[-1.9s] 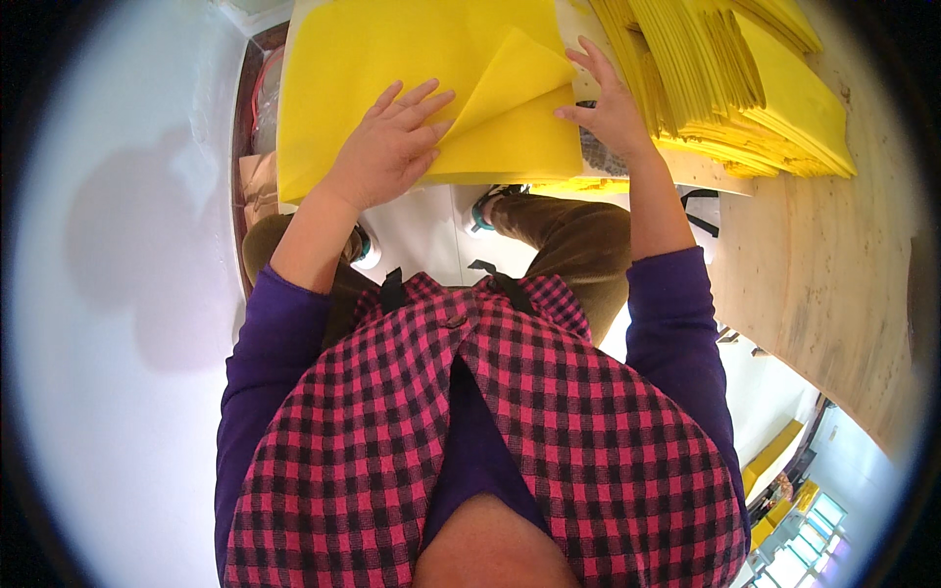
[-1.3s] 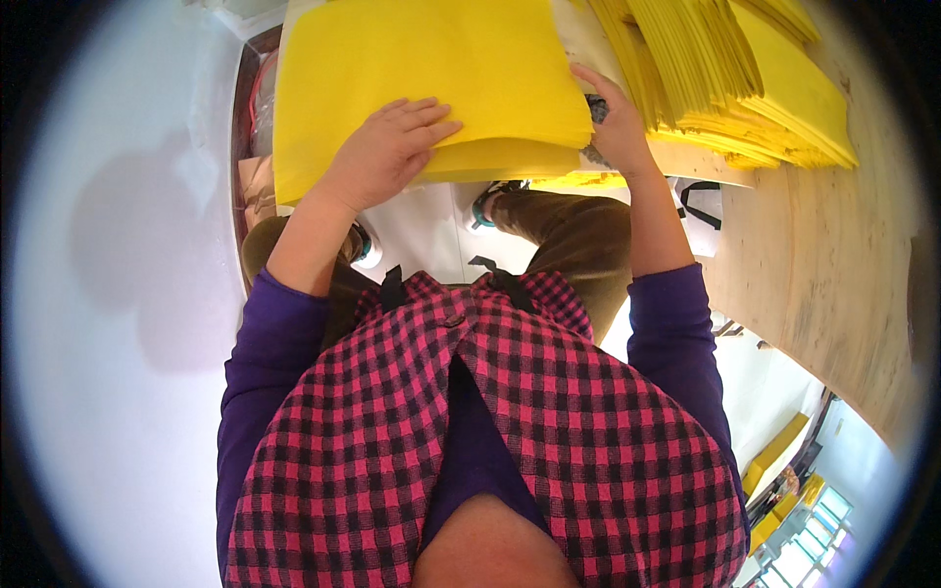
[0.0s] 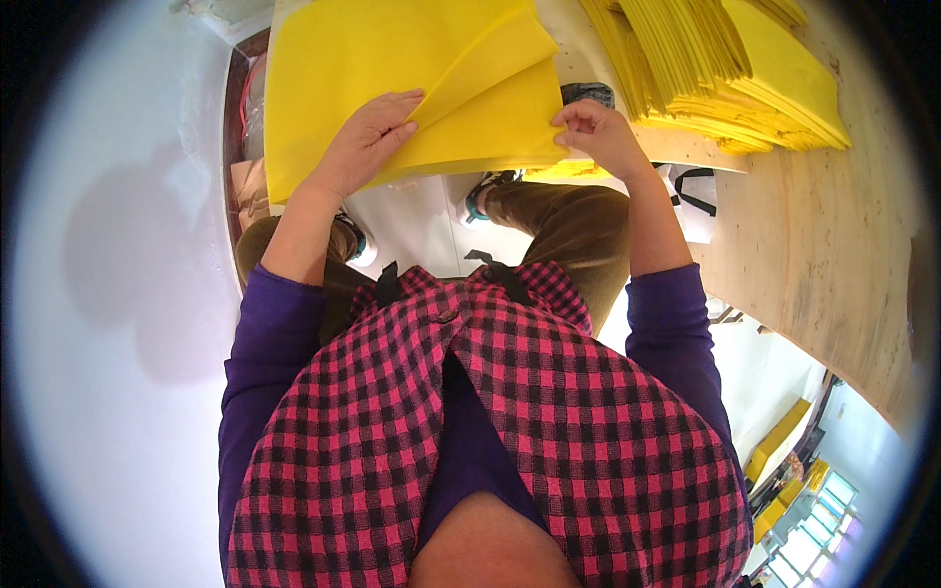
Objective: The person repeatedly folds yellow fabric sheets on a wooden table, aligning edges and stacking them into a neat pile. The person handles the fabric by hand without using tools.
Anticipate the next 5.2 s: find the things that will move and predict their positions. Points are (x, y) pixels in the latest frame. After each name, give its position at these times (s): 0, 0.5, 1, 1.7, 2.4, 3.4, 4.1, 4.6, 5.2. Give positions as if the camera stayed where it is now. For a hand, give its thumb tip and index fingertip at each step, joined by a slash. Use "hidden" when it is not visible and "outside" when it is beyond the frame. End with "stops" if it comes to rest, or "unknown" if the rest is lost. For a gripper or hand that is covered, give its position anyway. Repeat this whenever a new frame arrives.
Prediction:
left hand: (412, 126)/(424, 105) (416, 125)/(427, 107) (418, 128)/(428, 106) (426, 143)/(434, 110) (423, 142)/(433, 107) (418, 133)/(419, 121) (418, 134)/(422, 120) (419, 134)/(418, 122) (428, 147)/(438, 110)
right hand: (555, 138)/(555, 125) (561, 116)/(563, 113) (553, 71)/(555, 72) (557, 53)/(548, 54) (571, 34)/(548, 33) (557, 81)/(573, 45) (560, 144)/(559, 126) (559, 115)/(562, 110) (538, 57)/(542, 54)

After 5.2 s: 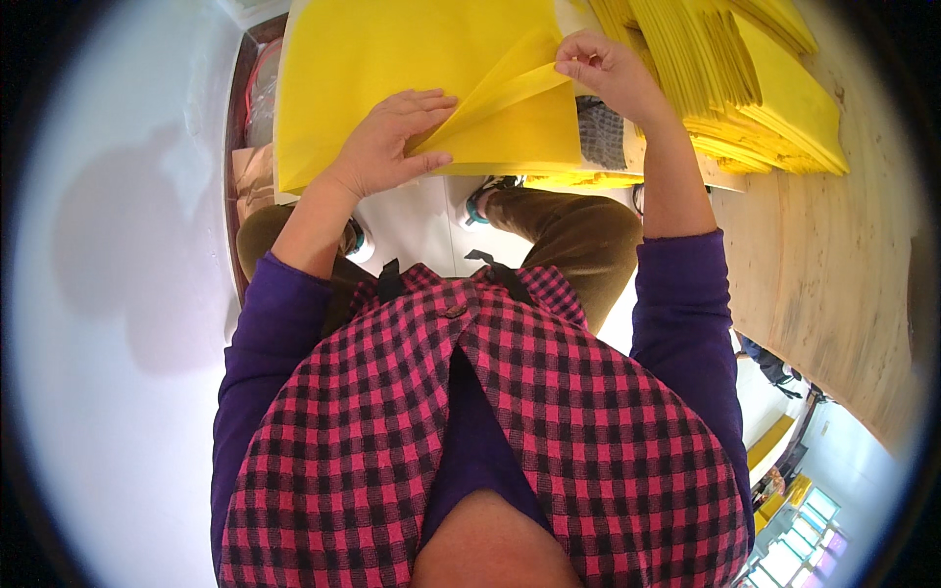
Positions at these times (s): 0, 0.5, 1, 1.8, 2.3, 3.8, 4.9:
left hand: (442, 147)/(454, 111) (436, 137)/(452, 114) (434, 140)/(458, 115) (411, 147)/(442, 117) (291, 171)/(309, 131) (284, 105)/(293, 110) (294, 101)/(288, 121)
right hand: (556, 68)/(560, 65) (583, 114)/(594, 69) (561, 89)/(561, 35) (560, 134)/(550, 114) (561, 135)/(552, 117) (562, 76)/(563, 80) (553, 78)/(571, 91)

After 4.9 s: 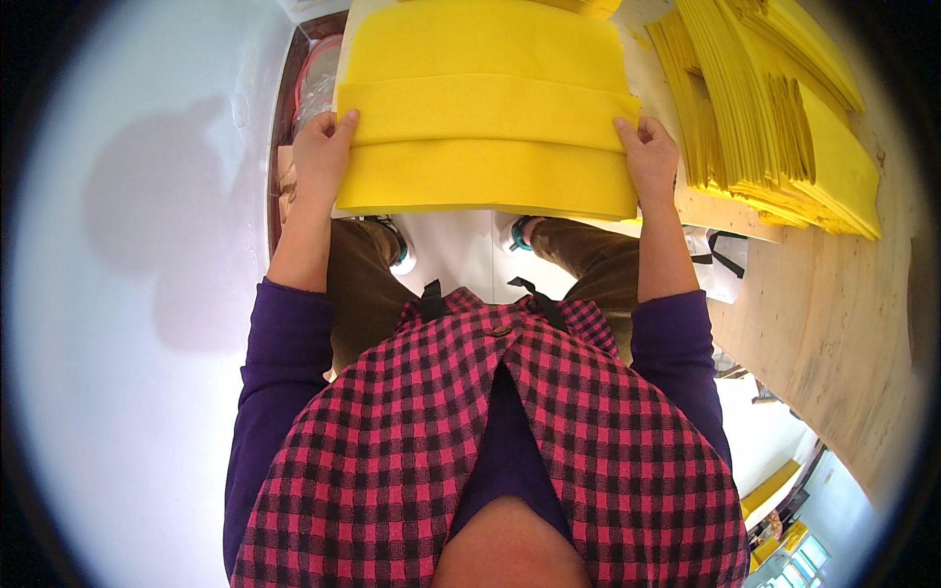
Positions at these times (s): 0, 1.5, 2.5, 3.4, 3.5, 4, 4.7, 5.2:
left hand: (353, 112)/(345, 130) (355, 111)/(348, 126) (567, 129)/(564, 85) (446, 110)/(416, 70) (446, 110)/(417, 70) (371, 111)/(344, 83) (356, 126)/(376, 123) (332, 100)/(343, 95)
right hand: (615, 120)/(630, 134) (447, 136)/(469, 81) (538, 122)/(565, 81) (471, 127)/(502, 76) (479, 131)/(510, 82) (569, 134)/(602, 100) (644, 143)/(621, 141) (634, 131)/(626, 135)

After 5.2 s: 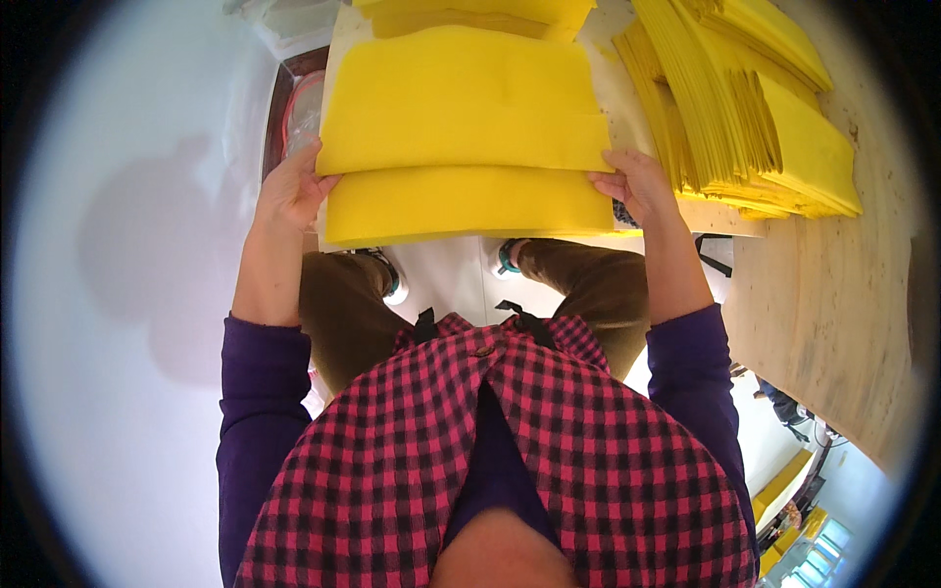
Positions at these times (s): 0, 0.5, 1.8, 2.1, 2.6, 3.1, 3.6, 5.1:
bunch of yellow fabric sheets: (462, 98) (467, 102) (462, 122) (463, 131) (463, 134) (466, 131) (473, 128) (466, 135)
left hand: (317, 140)/(327, 134) (330, 94)/(336, 93) (329, 97)/(333, 88) (334, 120)/(335, 112) (289, 88)/(309, 70) (449, 101)/(453, 75) (443, 126)/(447, 97) (476, 114)/(479, 85)
right hand: (605, 146)/(598, 152) (604, 104)/(593, 116) (595, 92)/(596, 87) (598, 106)/(597, 105) (597, 104)/(597, 107) (595, 106)/(595, 109) (608, 98)/(602, 96) (487, 137)/(510, 101)

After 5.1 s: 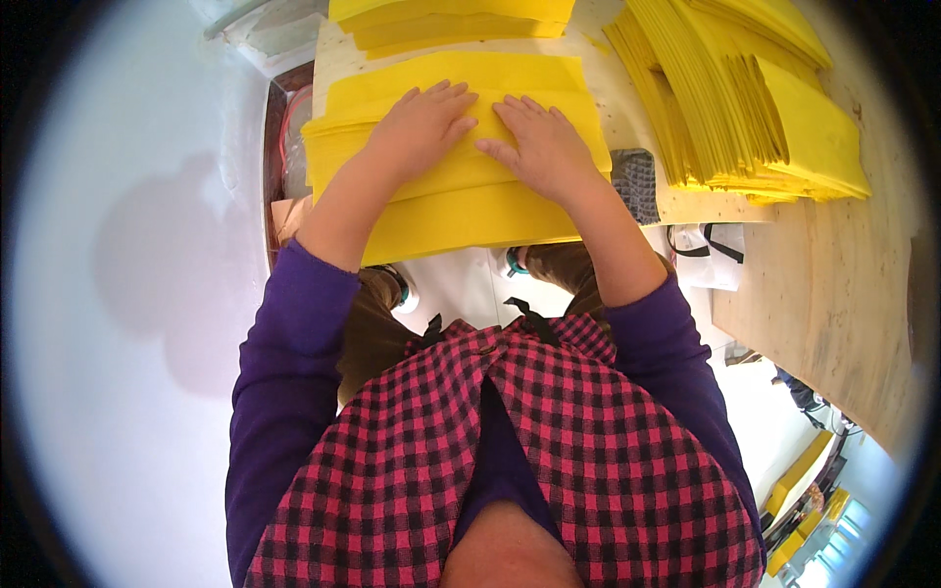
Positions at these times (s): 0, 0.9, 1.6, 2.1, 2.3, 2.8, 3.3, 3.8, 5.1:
left hand: (467, 121)/(468, 91) (452, 127)/(443, 95) (450, 132)/(443, 99) (452, 133)/(444, 99) (451, 134)/(446, 99) (454, 138)/(446, 103) (453, 142)/(443, 104) (441, 143)/(412, 106) (389, 152)/(353, 126)
right hand: (480, 145)/(502, 104) (531, 94)/(534, 80) (528, 91)/(539, 90) (531, 86)/(540, 87) (535, 84)/(543, 85) (487, 80)/(494, 58) (494, 136)/(509, 90) (494, 137)/(513, 90) (516, 124)/(545, 88)

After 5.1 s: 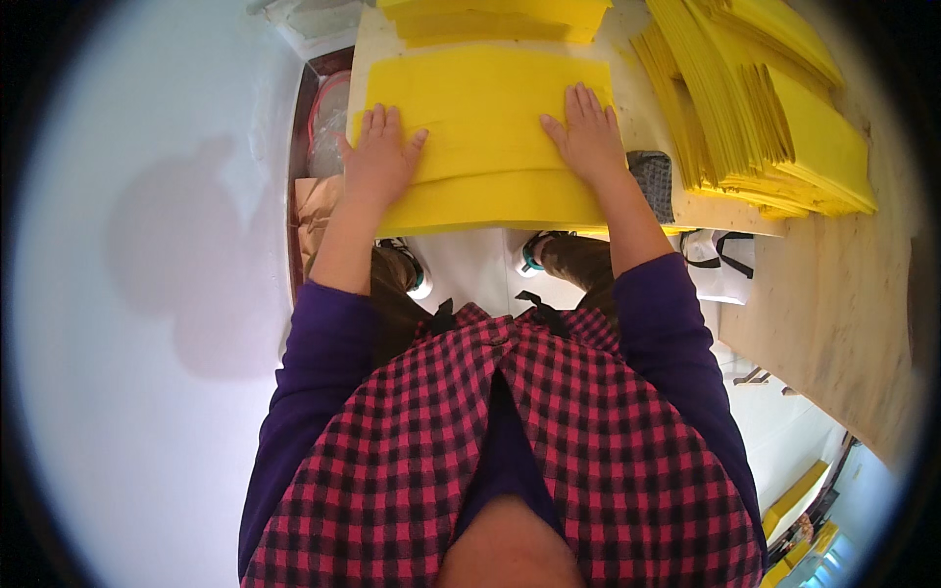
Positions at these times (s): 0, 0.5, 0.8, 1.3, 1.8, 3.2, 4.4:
left hand: (422, 132)/(388, 105) (480, 112)/(459, 81) (473, 121)/(452, 86) (414, 123)/(404, 96) (382, 128)/(388, 104) unknown
right hand: (543, 118)/(573, 88) (545, 116)/(574, 85) (528, 108)/(559, 76) (514, 121)/(535, 86) (506, 109)/(518, 76) (503, 116)/(526, 79) (571, 94)/(573, 81)

